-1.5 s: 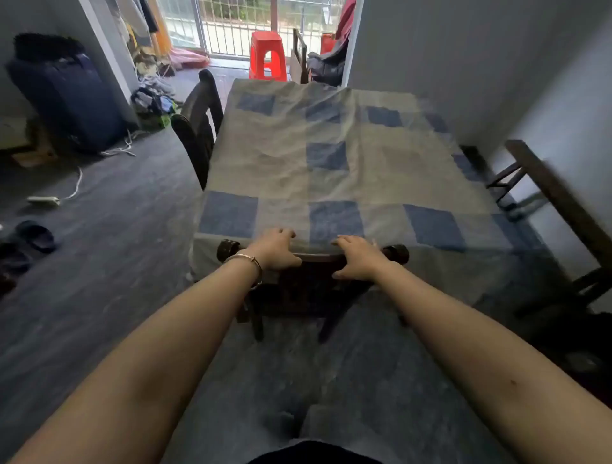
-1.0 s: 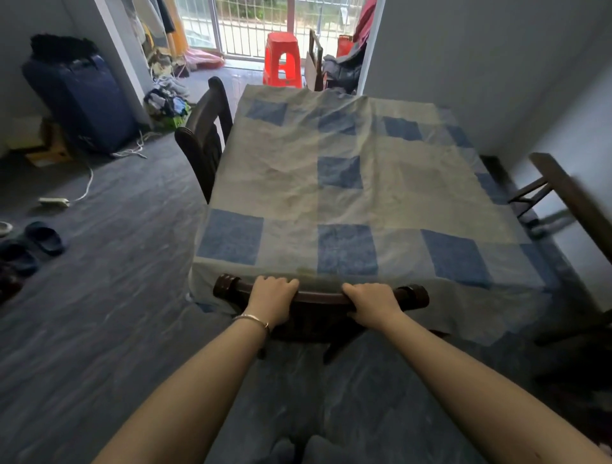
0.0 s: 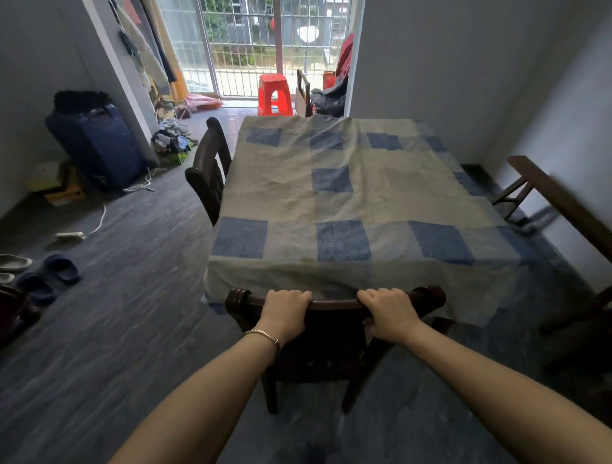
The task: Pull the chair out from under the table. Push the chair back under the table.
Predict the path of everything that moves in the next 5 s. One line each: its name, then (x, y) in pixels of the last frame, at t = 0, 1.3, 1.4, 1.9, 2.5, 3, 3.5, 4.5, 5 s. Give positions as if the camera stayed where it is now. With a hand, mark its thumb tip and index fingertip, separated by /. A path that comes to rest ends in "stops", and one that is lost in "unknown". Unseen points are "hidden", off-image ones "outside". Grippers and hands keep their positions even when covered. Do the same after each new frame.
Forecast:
dark wooden chair: (325, 344) outside outside outside outside outside outside stops
left hand: (300, 314)/(306, 301) outside outside unknown
right hand: (373, 330)/(366, 305) outside outside unknown

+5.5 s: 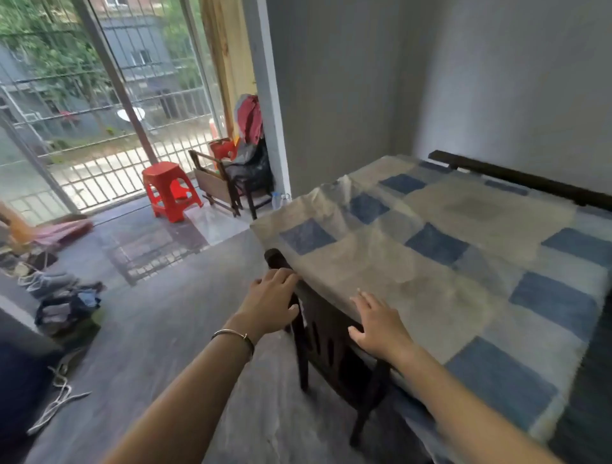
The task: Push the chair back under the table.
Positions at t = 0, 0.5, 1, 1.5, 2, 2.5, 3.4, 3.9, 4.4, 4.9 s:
dark wooden chair: (330, 344) (315, 325) (312, 325) (296, 333) (279, 414) outside hidden hidden hidden hidden
left hand: (297, 301)/(299, 273) (296, 294)/(314, 278) (300, 289)/(307, 285) (288, 293)/(296, 287) (257, 362)/(270, 346) outside unknown
right hand: (348, 326)/(353, 294) (337, 326)/(350, 308) (338, 328)/(347, 320) (324, 334)/(338, 321) (334, 403)/(337, 375) outside unknown

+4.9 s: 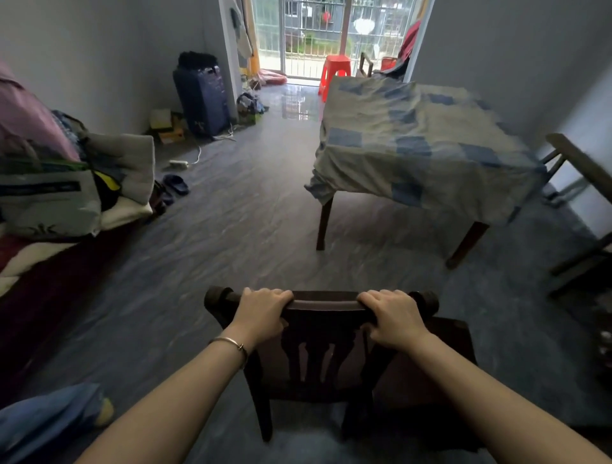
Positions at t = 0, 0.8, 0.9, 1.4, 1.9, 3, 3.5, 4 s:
dark wooden chair: (316, 354) (315, 411) (317, 415) (318, 411) (308, 426) (298, 412) (298, 415) (301, 417)
left hand: (285, 316)/(289, 299) (285, 383)/(295, 368) (284, 402)/(293, 386) (282, 411)/(295, 388) (271, 422)/(286, 396) (264, 424)/(284, 399) (264, 430)/(283, 402) (272, 411)/(284, 386)
right hand: (368, 329)/(361, 304) (382, 408)/(374, 382) (387, 415)/(376, 387) (388, 424)/(375, 388) (376, 439)/(363, 406) (375, 443)/(363, 403) (368, 443)/(361, 406) (371, 436)/(362, 403)

